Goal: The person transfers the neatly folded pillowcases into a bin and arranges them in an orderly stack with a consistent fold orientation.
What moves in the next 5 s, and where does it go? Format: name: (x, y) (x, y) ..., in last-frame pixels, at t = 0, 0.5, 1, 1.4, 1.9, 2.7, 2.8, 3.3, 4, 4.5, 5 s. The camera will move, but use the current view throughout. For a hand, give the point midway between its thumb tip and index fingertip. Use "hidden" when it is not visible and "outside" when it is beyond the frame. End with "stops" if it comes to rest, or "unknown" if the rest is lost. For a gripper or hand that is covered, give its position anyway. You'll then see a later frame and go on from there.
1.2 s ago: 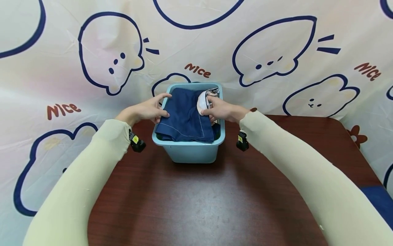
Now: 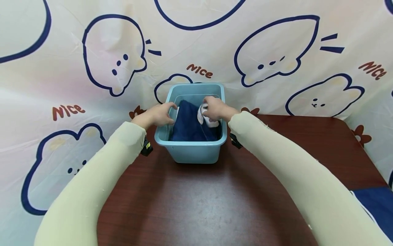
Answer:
left hand: (172, 115) (173, 114) (175, 116) (177, 116) (186, 120) (198, 133) (199, 134) (205, 140) (210, 153) (214, 156) (221, 162)
right hand: (199, 107) (200, 107) (203, 109) (207, 112) (214, 113) (234, 128) (236, 129) (248, 135) (257, 141) (262, 144) (269, 146)

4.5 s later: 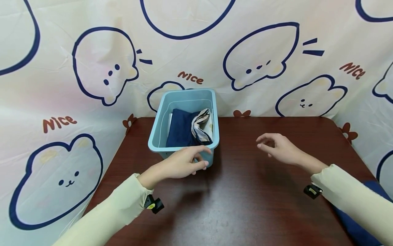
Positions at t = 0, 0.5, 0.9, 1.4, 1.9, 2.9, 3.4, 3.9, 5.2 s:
navy folded pillowcase with white crossed stripes: (357, 228) (357, 228) (357, 228) (357, 228) (357, 228) (362, 216) (362, 216) hidden (318, 192)
left hand: (207, 159) (213, 165) (219, 169) (222, 169) (222, 170) (228, 172) (230, 174) (233, 174) (247, 175)
right hand: (253, 145) (260, 147) (263, 148) (272, 152) (285, 155) (322, 188) (328, 193) unknown

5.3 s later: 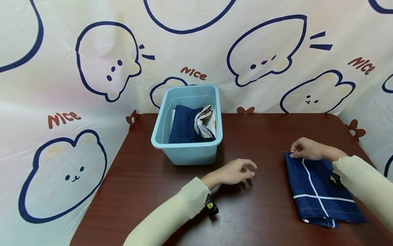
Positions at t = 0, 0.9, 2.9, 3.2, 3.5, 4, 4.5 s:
navy folded pillowcase with white crossed stripes: (321, 189) (316, 186) hidden (308, 184) (304, 179) (298, 179) (299, 178)
left hand: (252, 172) (266, 174) (279, 181) (279, 181) (279, 181) (274, 178) (275, 176)
right hand: (288, 157) (291, 149) unknown

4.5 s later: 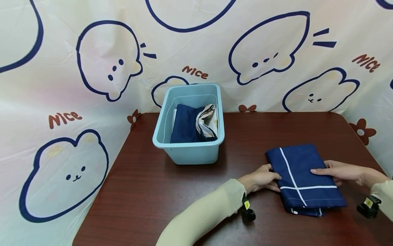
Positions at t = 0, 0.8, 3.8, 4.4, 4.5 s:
navy folded pillowcase with white crossed stripes: (303, 178) (303, 179) (289, 172) (281, 171) (280, 171)
left hand: (277, 176) (278, 173) (267, 170) (258, 167) (257, 167)

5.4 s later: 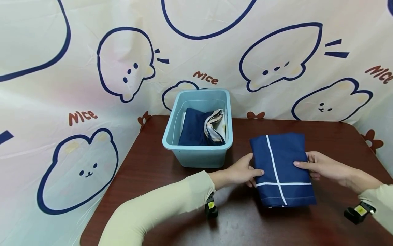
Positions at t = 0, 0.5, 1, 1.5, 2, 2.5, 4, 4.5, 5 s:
navy folded pillowcase with white crossed stripes: (282, 169) (282, 165) (280, 158) (276, 153) (269, 147) (259, 142) (231, 123) (224, 119) (217, 114)
left hand: (259, 166) (258, 161) (256, 156) (252, 149) (241, 141) (232, 135) (204, 115) (198, 112) (192, 107)
right hand: (291, 165) (291, 159) (289, 153) (285, 148) (277, 143) (266, 136) (240, 118) (231, 115) (224, 109)

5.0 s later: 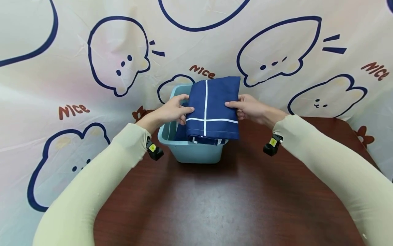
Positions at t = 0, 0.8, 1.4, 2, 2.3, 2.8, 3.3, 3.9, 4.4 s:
navy folded pillowcase with white crossed stripes: (214, 109) (204, 106) (199, 111) (199, 112) (199, 113) (199, 115) (197, 121) stops
left hand: (189, 103) (180, 100) (177, 106) (177, 109) stops
right hand: (222, 104) (213, 100) (209, 106) (208, 108) (208, 108) (209, 107) (207, 107) (208, 107) (212, 107)

